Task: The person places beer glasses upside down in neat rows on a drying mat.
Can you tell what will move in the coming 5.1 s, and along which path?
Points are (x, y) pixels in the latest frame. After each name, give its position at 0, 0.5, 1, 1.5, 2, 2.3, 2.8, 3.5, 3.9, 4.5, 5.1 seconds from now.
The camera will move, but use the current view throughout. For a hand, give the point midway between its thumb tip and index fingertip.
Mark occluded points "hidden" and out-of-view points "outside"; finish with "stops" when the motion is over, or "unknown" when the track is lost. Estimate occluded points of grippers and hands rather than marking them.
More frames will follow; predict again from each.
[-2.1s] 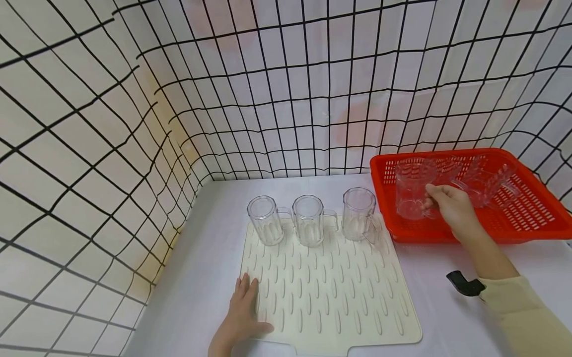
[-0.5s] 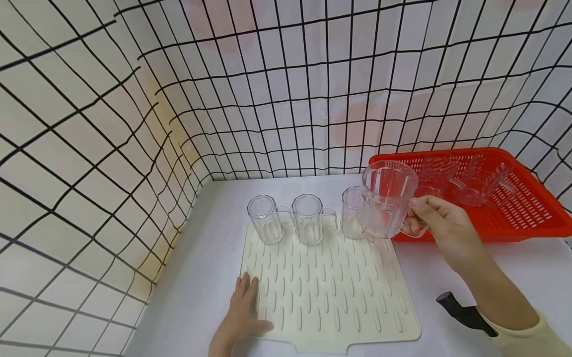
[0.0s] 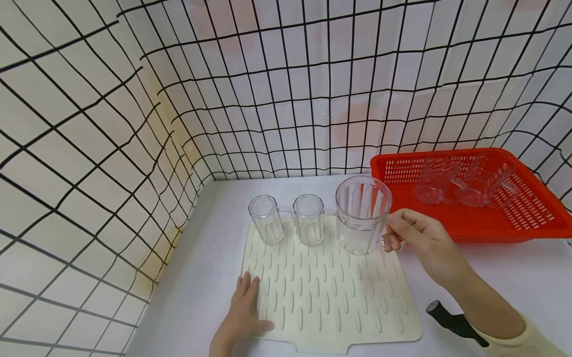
clear glass beer mug: (362, 214) (339, 230) (330, 238) (326, 241) (327, 241) (329, 239) (330, 241) (323, 267) (323, 277) (322, 279) (321, 281)
right hand: (393, 228) (374, 242) (364, 246) (359, 248) (359, 248) (361, 247) (358, 254) (351, 285) (350, 296) (351, 283) (355, 243)

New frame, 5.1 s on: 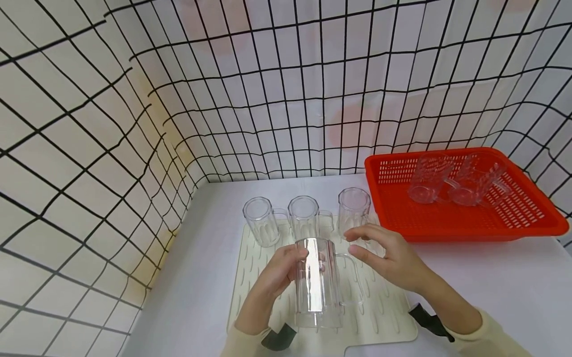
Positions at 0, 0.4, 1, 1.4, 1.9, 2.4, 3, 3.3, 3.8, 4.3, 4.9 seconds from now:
clear glass beer mug: (316, 284) (320, 289) (319, 284) (319, 280) (317, 278) (306, 279) (286, 267) (275, 263) (263, 257) (255, 254) (255, 253)
left hand: (318, 252) (317, 250) (318, 258) (316, 266) (315, 266) (302, 265) (280, 259) (271, 254) (260, 249) (252, 247) (252, 244)
right hand: (350, 244) (348, 247) (348, 259) (346, 268) (343, 270) (331, 269) (309, 262) (297, 258) (283, 252) (274, 249) (276, 248)

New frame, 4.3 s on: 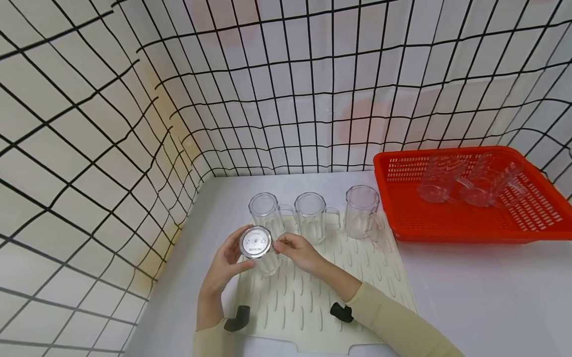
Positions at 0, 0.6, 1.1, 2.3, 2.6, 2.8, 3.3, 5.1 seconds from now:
left hand: (257, 244) (258, 241) (258, 251) (265, 284) stops
right hand: (280, 246) (281, 245) (292, 244) (381, 216) (417, 194) (427, 187) (451, 171) unknown

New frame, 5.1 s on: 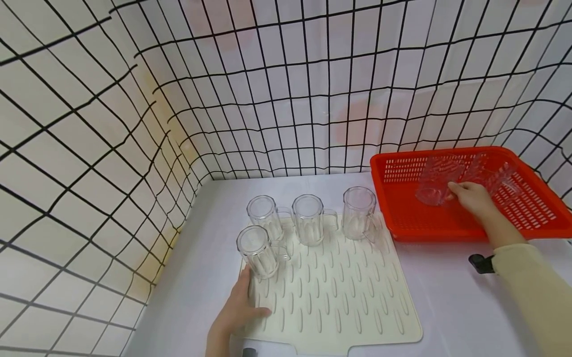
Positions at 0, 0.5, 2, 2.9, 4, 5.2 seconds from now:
clear glass beer mug: hidden (439, 187) (426, 182) (397, 199) (342, 234) (333, 239)

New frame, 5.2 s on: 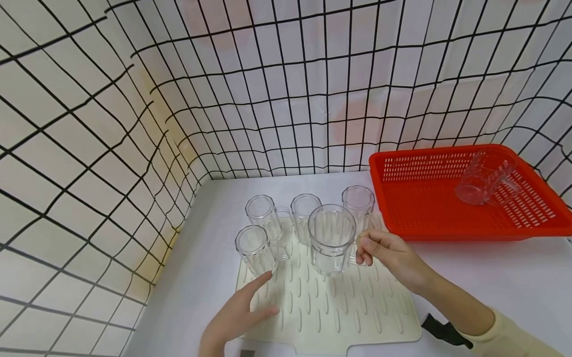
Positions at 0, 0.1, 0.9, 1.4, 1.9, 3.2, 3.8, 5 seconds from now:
clear glass beer mug: (331, 239) (330, 240) (330, 243) (319, 263) (318, 284) (321, 293) (321, 297) (319, 274)
left hand: (279, 288) (286, 280) (321, 256) (319, 248) (325, 256) (324, 260) (324, 260) (315, 257)
right hand: (366, 249) (366, 250) (365, 253) (355, 274) (353, 298) (364, 242) stops

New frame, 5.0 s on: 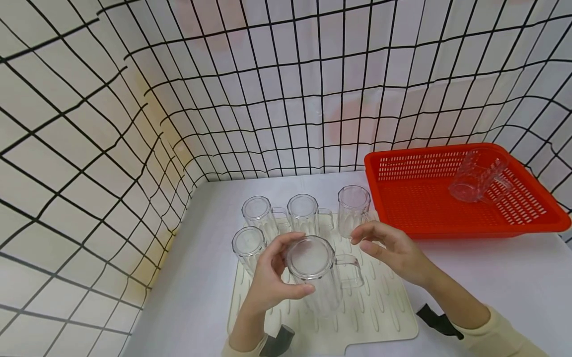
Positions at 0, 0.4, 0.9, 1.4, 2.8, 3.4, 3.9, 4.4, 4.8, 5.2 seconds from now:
clear glass beer mug: (316, 274) (317, 272) (317, 272) (318, 271) (309, 259) (305, 257) (305, 253) stops
left hand: (311, 257) (316, 260) (315, 262) (316, 261) (310, 249) (307, 247) (305, 243) (301, 239) (295, 247) (288, 262)
right hand: (361, 241) (356, 246) (350, 263) (348, 267) (332, 256) (327, 253) (326, 251) (325, 245) (329, 241) (332, 240)

